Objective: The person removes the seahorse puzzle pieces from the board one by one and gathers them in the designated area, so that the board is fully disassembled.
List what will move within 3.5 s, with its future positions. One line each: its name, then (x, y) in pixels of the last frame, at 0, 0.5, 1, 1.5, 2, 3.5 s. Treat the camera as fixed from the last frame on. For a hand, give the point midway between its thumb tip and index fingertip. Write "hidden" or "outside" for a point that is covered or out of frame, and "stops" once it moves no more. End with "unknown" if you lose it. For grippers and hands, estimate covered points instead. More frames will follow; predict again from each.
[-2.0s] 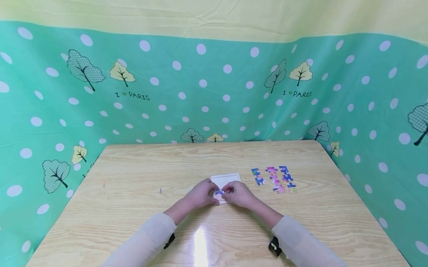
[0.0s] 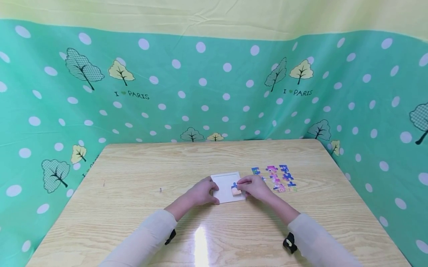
blue and peach puzzle piece: (236, 190) (243, 188) (251, 188) (258, 191) (262, 192) (263, 191)
right hand: (235, 187) (242, 186) (250, 186) (258, 188) (262, 190) (263, 190)

